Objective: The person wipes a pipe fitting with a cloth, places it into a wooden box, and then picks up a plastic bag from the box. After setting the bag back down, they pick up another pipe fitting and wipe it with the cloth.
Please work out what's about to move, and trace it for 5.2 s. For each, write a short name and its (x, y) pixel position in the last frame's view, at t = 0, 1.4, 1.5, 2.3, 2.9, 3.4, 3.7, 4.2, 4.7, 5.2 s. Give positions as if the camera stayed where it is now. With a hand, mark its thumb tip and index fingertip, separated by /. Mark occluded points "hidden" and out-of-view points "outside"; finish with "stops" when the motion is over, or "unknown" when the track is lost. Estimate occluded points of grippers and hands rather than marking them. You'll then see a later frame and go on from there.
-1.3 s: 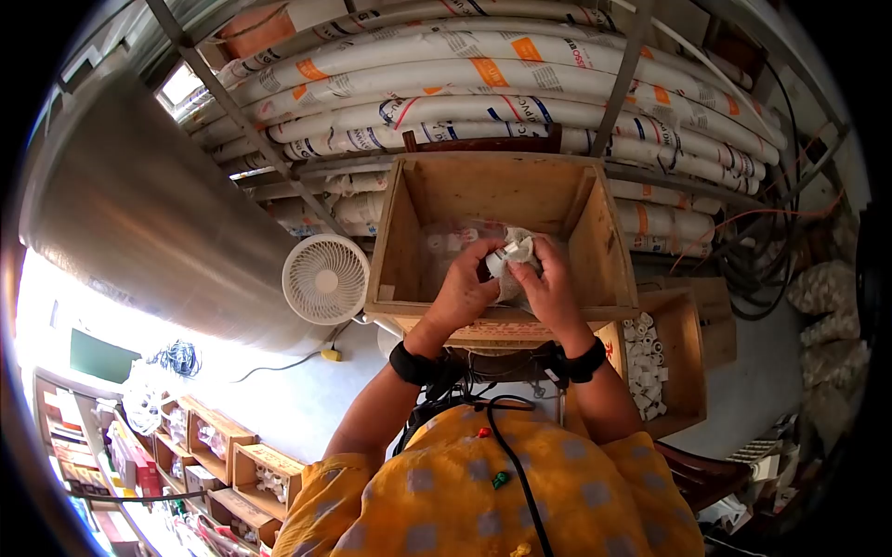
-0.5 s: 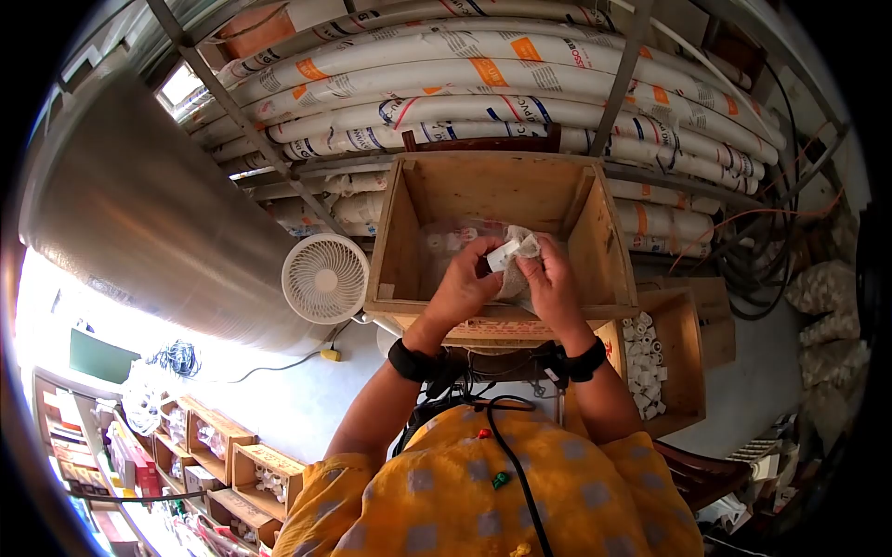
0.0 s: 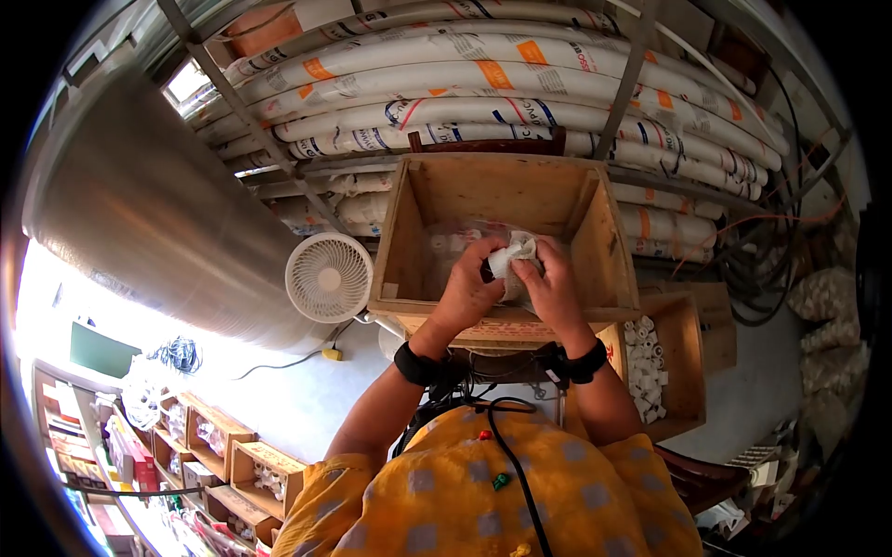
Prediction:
left hand: (503, 280)/(503, 246) (506, 279)/(506, 248) (507, 278)/(510, 248) (508, 278)/(515, 248) (513, 274)/(520, 253) (514, 272)/(521, 251) (510, 274)/(512, 242) (512, 275)/(511, 247) (517, 269)/(519, 255) (513, 278)/(518, 253)
right hand: (517, 259)/(520, 243) (516, 262)/(523, 253) (519, 259)/(524, 253) (522, 255)/(520, 249) (533, 252)/(526, 249) stops

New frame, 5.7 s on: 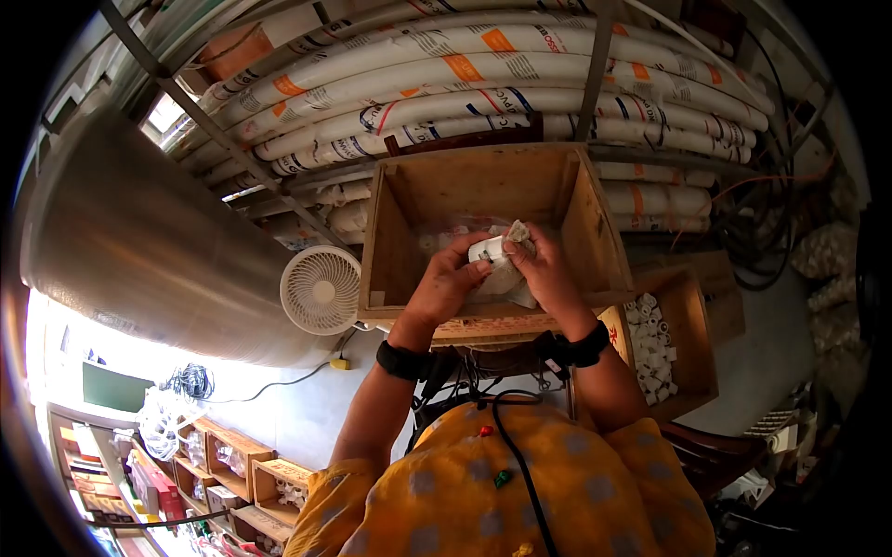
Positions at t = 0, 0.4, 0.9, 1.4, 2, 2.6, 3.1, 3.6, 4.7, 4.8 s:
white plastic pipe fitting: (485, 252) (489, 256) (485, 252) (491, 260) (482, 249) (456, 237) (455, 218) (488, 225) (480, 257) (478, 254)
off-white wiping cloth: (511, 258) (509, 255) (506, 259) (511, 260) (520, 252) (495, 253) (449, 201) (529, 256) (521, 247) (523, 247)
left hand: (489, 261)/(492, 240) (494, 263)/(502, 246) (487, 262)/(494, 242) (493, 264)/(505, 250) (463, 248)/(482, 235) (442, 238)/(458, 222) (446, 223)/(459, 204) (469, 229)/(487, 207) (480, 272)/(486, 247) (478, 269)/(483, 244)
right hand: (508, 243)/(503, 234) (505, 250)/(504, 237) (508, 242)/(507, 228) (509, 248)/(509, 242) (526, 230)/(519, 226) (507, 253)/(503, 228) (502, 255)/(495, 246) (499, 259)/(492, 238) (503, 262)/(500, 239) (506, 260)/(501, 239)

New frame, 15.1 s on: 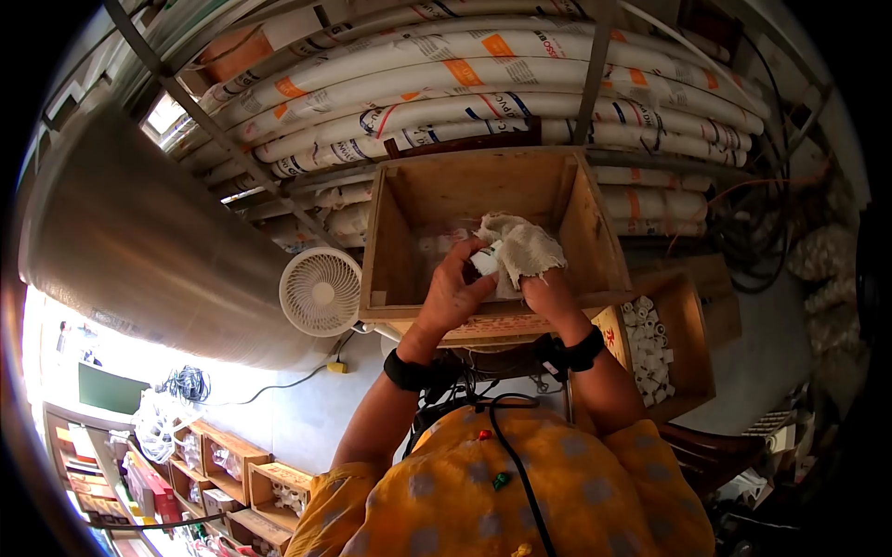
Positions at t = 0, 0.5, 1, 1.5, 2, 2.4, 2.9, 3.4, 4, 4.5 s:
right hand: (513, 263)/(505, 246) (509, 265)/(502, 246) (514, 263)/(508, 247) (516, 266)/(510, 246) (510, 263)/(505, 242) (515, 260)/(510, 237) (515, 252)/(506, 234) (515, 251)/(507, 229) (518, 245)/(510, 230) (510, 261)/(505, 235)

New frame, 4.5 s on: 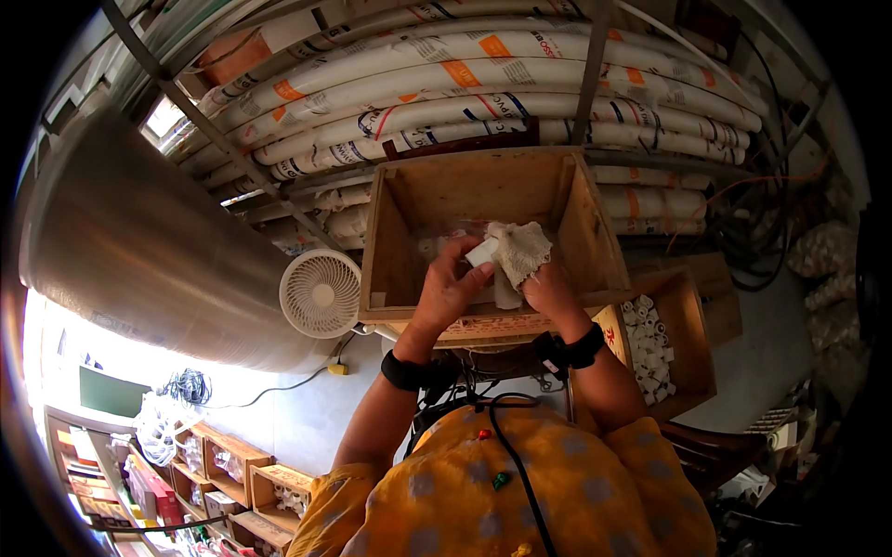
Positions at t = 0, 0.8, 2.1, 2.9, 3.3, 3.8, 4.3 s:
left hand: (490, 273)/(482, 248) (490, 275)/(480, 245) (494, 276)/(483, 246) (494, 281)/(484, 245) (494, 283)/(485, 246) (475, 260)/(479, 237) (489, 273)/(485, 241)

